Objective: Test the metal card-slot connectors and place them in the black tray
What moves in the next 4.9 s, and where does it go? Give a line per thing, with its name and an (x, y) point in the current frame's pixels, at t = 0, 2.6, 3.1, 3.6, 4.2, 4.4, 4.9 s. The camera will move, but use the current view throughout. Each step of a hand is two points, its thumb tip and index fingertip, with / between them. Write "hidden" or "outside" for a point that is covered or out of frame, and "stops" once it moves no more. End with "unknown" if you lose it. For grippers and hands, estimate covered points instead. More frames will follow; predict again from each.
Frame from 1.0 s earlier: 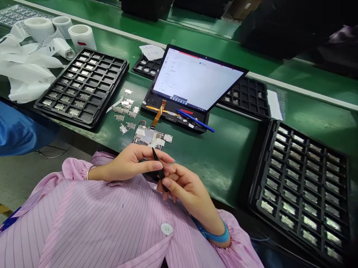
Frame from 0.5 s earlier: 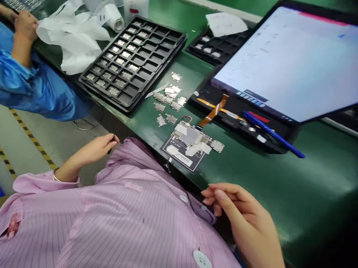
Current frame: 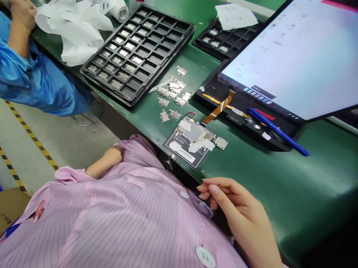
black tweezers: hidden hidden (129, 147) (138, 159) (155, 172) (161, 177) (179, 191)
right hand: (208, 184)/(203, 182) (202, 238)/(198, 232) unknown

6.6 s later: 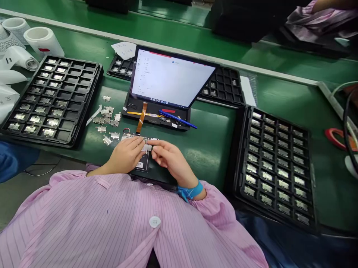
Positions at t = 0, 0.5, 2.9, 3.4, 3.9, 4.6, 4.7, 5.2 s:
metal card-slot connector: (153, 140) (160, 148) (192, 144) stops
metal card-slot connector: (107, 140) (107, 140) hidden hidden hidden (175, 169) (174, 170) (176, 174)
small black SIM card tray: hidden (162, 149) (186, 153) (185, 154) (199, 162) (194, 181) (193, 182) (192, 186)
left hand: (143, 151)/(147, 143) (157, 150)/(160, 150) unknown
right hand: (154, 146)/(149, 142) (163, 151)/(162, 149) (186, 156)/(186, 156) (185, 156)/(186, 157) (201, 161)/(199, 163) (193, 181)/(198, 190) (192, 181)/(197, 191) (193, 185)/(197, 194)

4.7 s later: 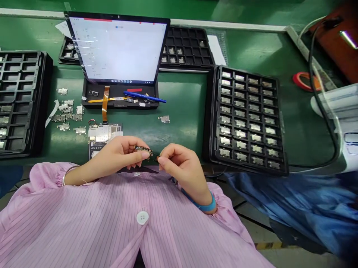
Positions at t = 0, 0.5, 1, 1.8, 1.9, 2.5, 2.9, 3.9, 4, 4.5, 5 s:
metal card-slot connector: (144, 150) (145, 153) (144, 158) (144, 163) (145, 165) (141, 166) (141, 167) (125, 126) stops
small black SIM card tray: (158, 157) (158, 161) (155, 165) (154, 168) (153, 166) (149, 169) (144, 167) hidden hidden hidden hidden
left hand: (152, 154)/(150, 156) (149, 154)/(154, 156) (147, 156)/(148, 149) (149, 162)/(149, 158) (148, 164)/(149, 160) (145, 164)/(145, 160) (145, 165)/(145, 160) (113, 136)/(116, 127) (113, 136)/(116, 127) (111, 137)/(121, 128) (113, 137)/(119, 129)
right hand: (156, 156)/(164, 164) (158, 159)/(165, 167) (155, 164)/(162, 172) (154, 165)/(162, 172) (154, 164)/(162, 170) (149, 167)/(158, 173) (141, 165)/(149, 171) (126, 125)/(128, 123) stops

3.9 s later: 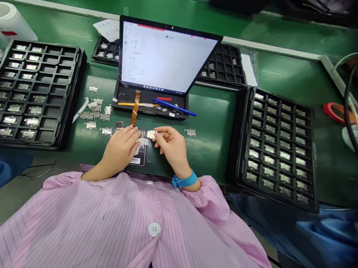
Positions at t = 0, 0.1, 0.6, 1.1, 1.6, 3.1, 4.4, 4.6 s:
left hand: (138, 142)/(142, 134) (138, 142)/(142, 134) (134, 143)/(147, 136) (138, 143)/(145, 136) (138, 143)/(145, 136) (142, 146)/(147, 137) (141, 146)/(147, 137) (143, 145)/(151, 137)

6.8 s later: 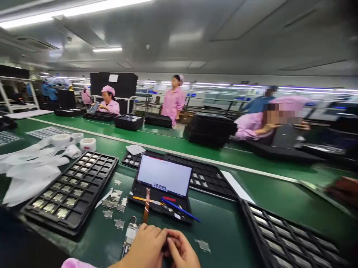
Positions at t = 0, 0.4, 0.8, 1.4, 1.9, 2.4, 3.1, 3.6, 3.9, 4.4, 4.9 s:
metal card-slot connector: hidden hidden hidden hidden (157, 240) (158, 243) (157, 241) (157, 240) (157, 240) (157, 240) (167, 250)
left hand: (163, 256)/(168, 235) (159, 255)/(168, 238) (158, 247)/(161, 237) (159, 245)/(160, 239) (150, 249)/(151, 228) (146, 254)/(149, 240) (146, 254)/(150, 240) (145, 253)/(149, 240) (145, 253)/(148, 241) (145, 253)/(149, 242) (165, 253)/(165, 251)
right hand: (165, 235)/(163, 233) (165, 238)/(166, 233) (164, 238)/(163, 232) (161, 238)/(161, 231) (164, 239)/(163, 233) (164, 239)/(164, 233) (163, 239)/(163, 234) (167, 243)/(165, 238) (164, 253)/(158, 246) (161, 245)/(157, 234) (166, 258)/(164, 246)

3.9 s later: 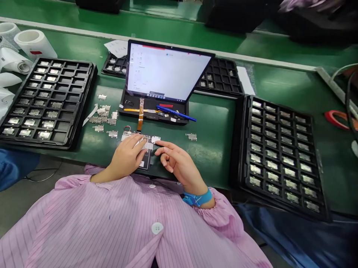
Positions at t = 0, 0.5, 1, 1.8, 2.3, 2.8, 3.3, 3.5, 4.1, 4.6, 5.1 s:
metal card-slot connector: (156, 139) (156, 139) (166, 146) (180, 132) (175, 135) stops
metal card-slot connector: (112, 134) (112, 134) (112, 134) (112, 134) (111, 133) (137, 149) (155, 157) (154, 158) (152, 153) (156, 141) (155, 141)
small black SIM card tray: hidden hidden hidden (201, 141) (181, 141) (158, 150) (162, 156) (161, 158) hidden hidden hidden
left hand: (145, 149)/(147, 141) (145, 149)/(148, 142) (164, 148)/(164, 146) (177, 133)/(178, 136) (110, 135)/(110, 131) (145, 154)/(137, 151) (157, 159)/(156, 160) (157, 158)/(156, 160) (156, 158)/(156, 154) (146, 149)/(147, 140) (145, 149)/(147, 141)
right hand: (163, 147)/(157, 143) (160, 143)/(156, 135) (164, 150)/(163, 143) (203, 142)/(200, 145) (188, 144)/(183, 139) (163, 152)/(164, 151) (166, 155)/(167, 156) (164, 158)/(165, 159) (156, 152)/(158, 152) (159, 141)/(159, 138) (158, 140)/(158, 138)

